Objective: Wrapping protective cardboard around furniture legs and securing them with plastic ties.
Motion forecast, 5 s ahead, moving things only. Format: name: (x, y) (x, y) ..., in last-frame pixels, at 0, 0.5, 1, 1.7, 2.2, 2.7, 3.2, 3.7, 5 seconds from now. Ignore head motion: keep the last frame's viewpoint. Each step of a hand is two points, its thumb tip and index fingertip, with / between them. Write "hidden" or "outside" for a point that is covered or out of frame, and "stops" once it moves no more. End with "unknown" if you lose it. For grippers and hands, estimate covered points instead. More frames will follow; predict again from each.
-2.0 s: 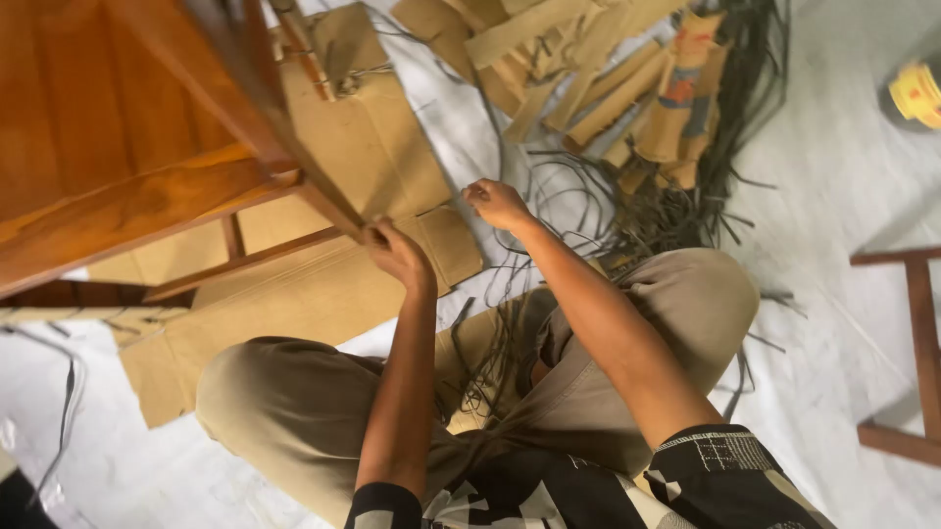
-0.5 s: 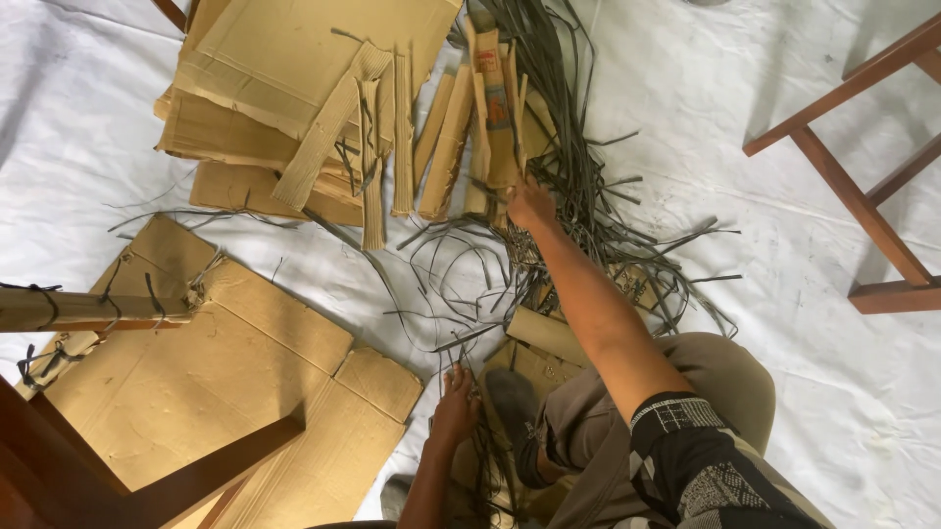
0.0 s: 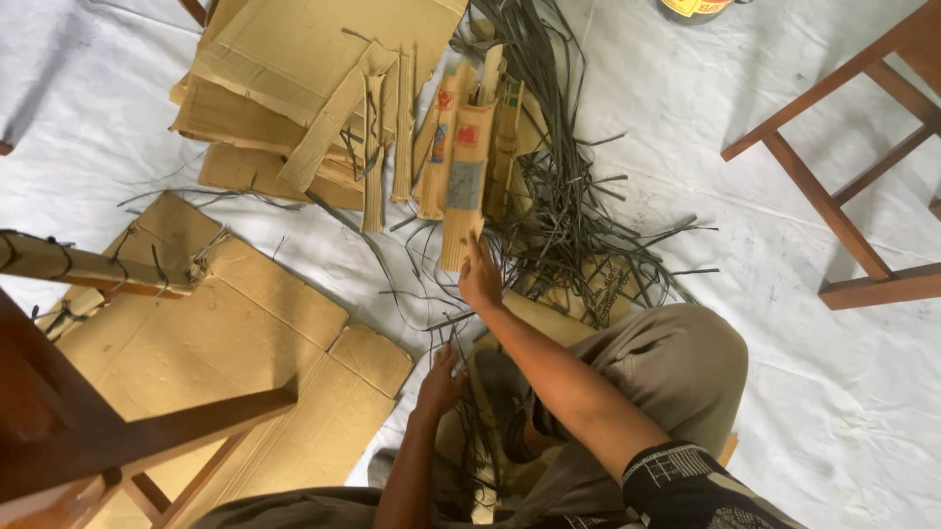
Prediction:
printed cardboard strip: (465, 184) (432, 233) (367, 305) (239, 399) (135, 489) (139, 446) (158, 443) (194, 439) (207, 421)
left hand: (465, 373)/(457, 350) (408, 341)/(406, 328) (324, 354)/(339, 351) (193, 466)/(170, 437) outside (148, 454)/(124, 458) (151, 477)/(129, 472) (168, 486)/(163, 481) (420, 390)/(423, 384)
right hand: (470, 260)/(471, 228) (421, 298)/(431, 290) (391, 388)/(402, 377) (294, 384)/(267, 368) (160, 468)/(160, 470) (145, 460)/(95, 446) (161, 470)/(122, 448) (177, 477)/(163, 430) (500, 285)/(511, 276)

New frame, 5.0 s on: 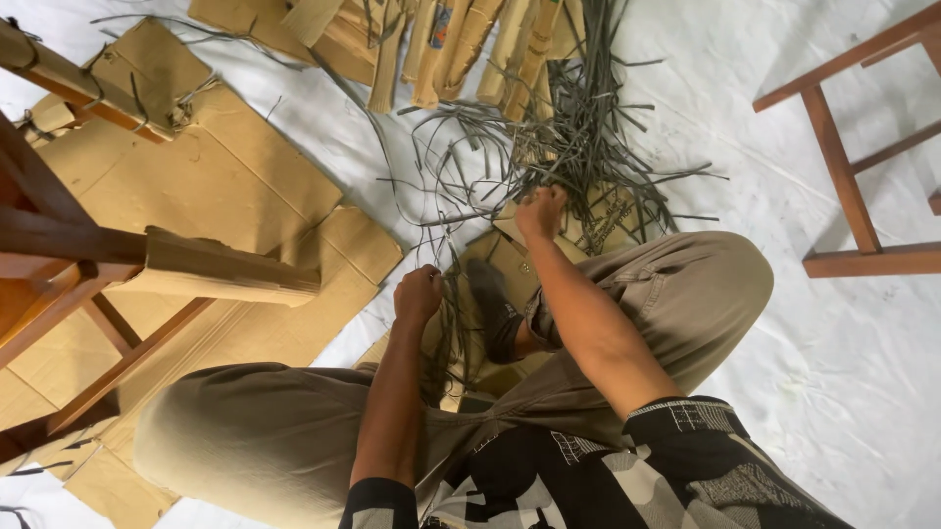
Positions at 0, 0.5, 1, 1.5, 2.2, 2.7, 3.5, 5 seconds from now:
printed cardboard strip: (228, 269) (228, 269) (228, 269) (228, 269) (218, 250) (186, 250) (173, 248) (156, 288)
black plastic tie: hidden (532, 186) (392, 258) (325, 253) (181, 229) (119, 196) (149, 235) (126, 259)
left hand: (437, 278)/(438, 276) (435, 276)/(436, 274) (372, 240)/(386, 239) (347, 272)/(358, 272) (188, 279)/(122, 274) (160, 267)/(109, 274) (160, 255)/(107, 261) (100, 281)/(102, 281)
right hand: (525, 196)/(535, 192) (525, 206)/(539, 187) (395, 270)/(392, 270) (310, 246)/(316, 254) (196, 250)/(176, 233) (154, 242)/(135, 234) (146, 231)/(140, 238) (110, 304)/(114, 259)

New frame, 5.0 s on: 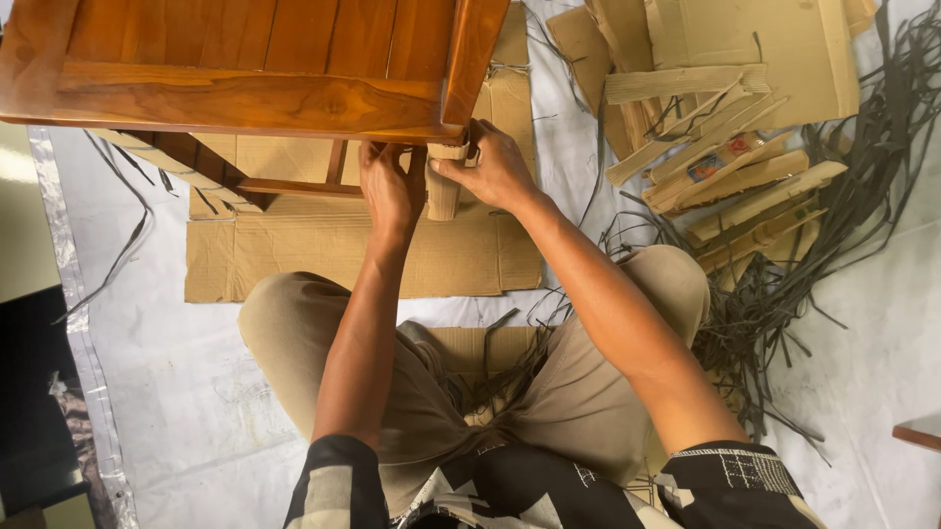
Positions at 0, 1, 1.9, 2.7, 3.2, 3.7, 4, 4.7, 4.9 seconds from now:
black plastic tie: (453, 150) (429, 168) (448, 168) (444, 174) (444, 165) (447, 162) (453, 161) (447, 168) (443, 163)
left hand: (418, 146)/(417, 147) (427, 194)/(434, 196) (460, 185)/(461, 195) (433, 196)/(429, 181) (413, 179)/(423, 185) (401, 166)/(438, 160) (444, 158)/(450, 160) (449, 181)/(447, 168) (447, 186)/(445, 198)
right hand: (431, 166)/(455, 145) (439, 156)/(462, 146) (460, 172)/(459, 169) (450, 175)/(451, 174) (453, 174)/(451, 163) (455, 168)/(455, 168) (455, 171)/(456, 174) stops

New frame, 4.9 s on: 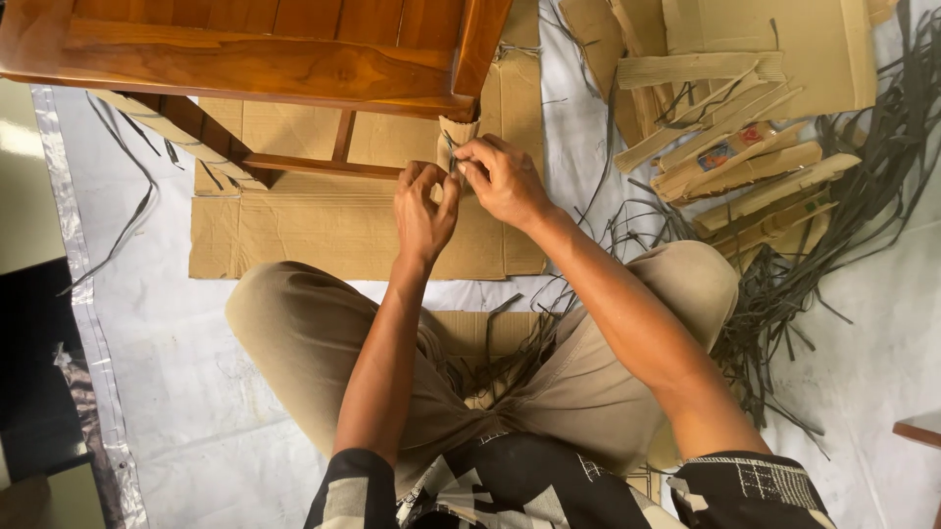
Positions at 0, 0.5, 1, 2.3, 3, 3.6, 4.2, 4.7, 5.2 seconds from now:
black plastic tie: (451, 150) (447, 155) (453, 145) (460, 145) (466, 148) (470, 147) (467, 143) (470, 144) (458, 149)
left hand: (454, 174)/(452, 186) (406, 160)/(421, 166) (397, 157)/(413, 161) (443, 160)/(461, 172) (447, 163)/(459, 145) (460, 156)/(465, 154) (456, 155)/(461, 153) (459, 156)/(464, 155) (456, 160)/(455, 157)
right hand: (464, 165)/(457, 158) (464, 161)/(454, 152) (484, 138)/(484, 141) (472, 156)/(466, 150) (470, 158)/(469, 163) (468, 158)/(477, 160) (468, 156)/(467, 152) (469, 157)/(465, 152) (465, 168)/(458, 159)

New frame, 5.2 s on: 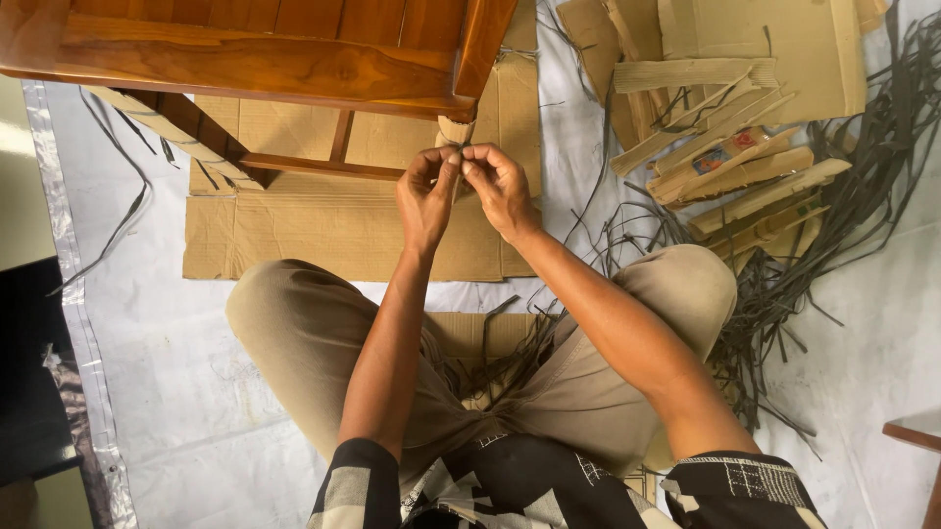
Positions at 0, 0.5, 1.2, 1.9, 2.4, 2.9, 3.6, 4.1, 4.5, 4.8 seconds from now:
left hand: (455, 158)/(454, 155) (445, 149)/(448, 155) (420, 136)/(426, 142) (452, 152)/(449, 143) (445, 170)/(439, 159) (513, 262)/(511, 256) (533, 306)/(533, 301) (534, 304)/(534, 300) (533, 304)/(533, 300) (544, 284)/(545, 279)
right hand: (464, 166)/(457, 157) (464, 169)/(464, 162) (484, 155)/(486, 157) (485, 175)/(482, 172) (496, 208)/(496, 205) (538, 275)/(535, 272) (593, 308)/(590, 303) (598, 306)/(590, 292) (595, 304)/(595, 285) (598, 263)/(596, 252)

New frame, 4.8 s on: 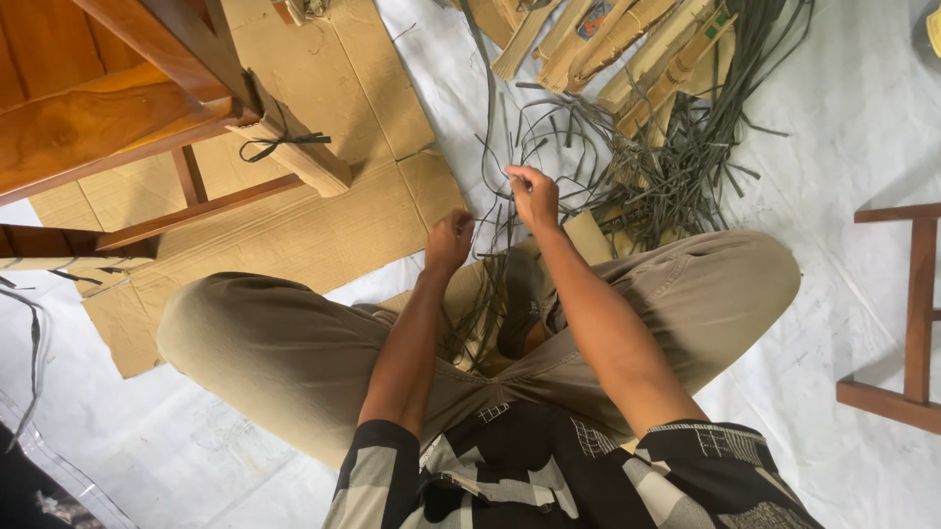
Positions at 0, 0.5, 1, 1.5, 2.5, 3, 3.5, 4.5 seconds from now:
black plastic tie: (501, 195) (404, 177) (304, 80) (303, 102) (325, 166) (322, 198) (322, 194) (298, 183)
left hand: (469, 225)/(470, 219) (414, 183)/(416, 185) (236, 144)/(221, 126) (247, 131)/(251, 115) (276, 194)/(279, 195) (312, 181)/(314, 184) (321, 187)/(319, 189) (305, 202)/(301, 192)
right hand: (512, 180)/(505, 170) (434, 194)/(434, 189) (343, 116)/(338, 105) (299, 109)/(290, 103) (337, 146)/(336, 145) (331, 197)/(324, 198) (337, 188)/(340, 185) (306, 183)/(295, 182)

